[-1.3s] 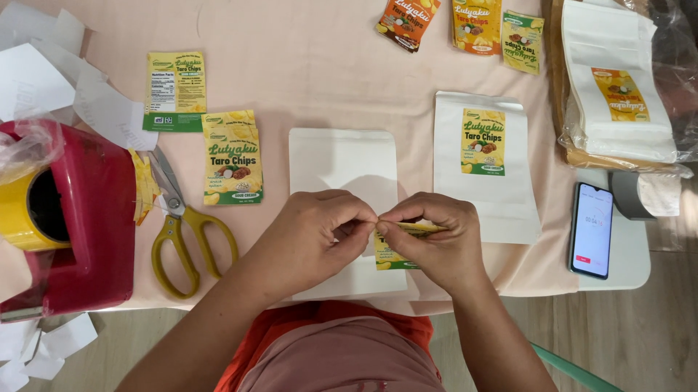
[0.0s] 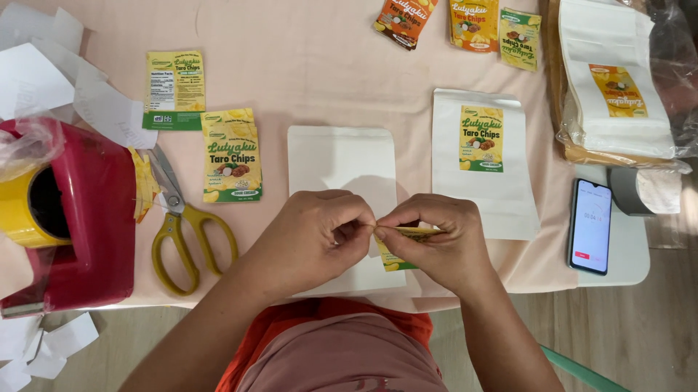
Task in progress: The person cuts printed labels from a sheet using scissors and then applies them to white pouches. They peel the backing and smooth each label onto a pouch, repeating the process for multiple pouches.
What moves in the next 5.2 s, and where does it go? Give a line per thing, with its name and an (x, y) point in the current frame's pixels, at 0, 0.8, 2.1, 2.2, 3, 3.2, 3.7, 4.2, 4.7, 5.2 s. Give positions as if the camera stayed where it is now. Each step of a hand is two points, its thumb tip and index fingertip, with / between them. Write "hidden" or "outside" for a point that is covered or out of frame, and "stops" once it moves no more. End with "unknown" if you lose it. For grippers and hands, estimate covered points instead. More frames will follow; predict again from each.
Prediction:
yellow and green Taro Chips label: (404, 242) (367, 184) (366, 184) (362, 188) (341, 177) stops
left hand: (370, 229)/(366, 238) (368, 215)/(368, 217) (348, 178)/(356, 165) (346, 180)/(354, 168) (321, 201)/(328, 176) (322, 202)/(329, 177) (321, 203)/(329, 178) (320, 203)/(328, 178) (320, 202)/(328, 178) (322, 204)/(331, 183)
right hand: (379, 230)/(381, 228) (386, 211)/(392, 186) (367, 182)/(386, 153) (362, 185)/(373, 167) (347, 199)/(354, 181) (348, 199)/(355, 181) (350, 201)/(355, 183) (349, 201)/(355, 182) (348, 201)/(354, 181) (352, 202)/(346, 182)

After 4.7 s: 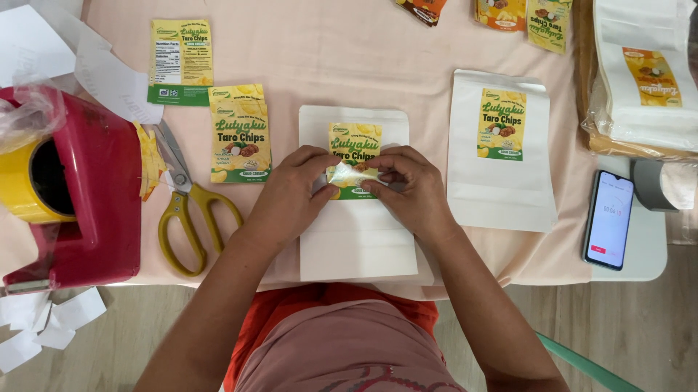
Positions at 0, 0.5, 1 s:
right hand: (361, 184)/(368, 163) (365, 185)/(359, 164) (361, 171)/(358, 133)

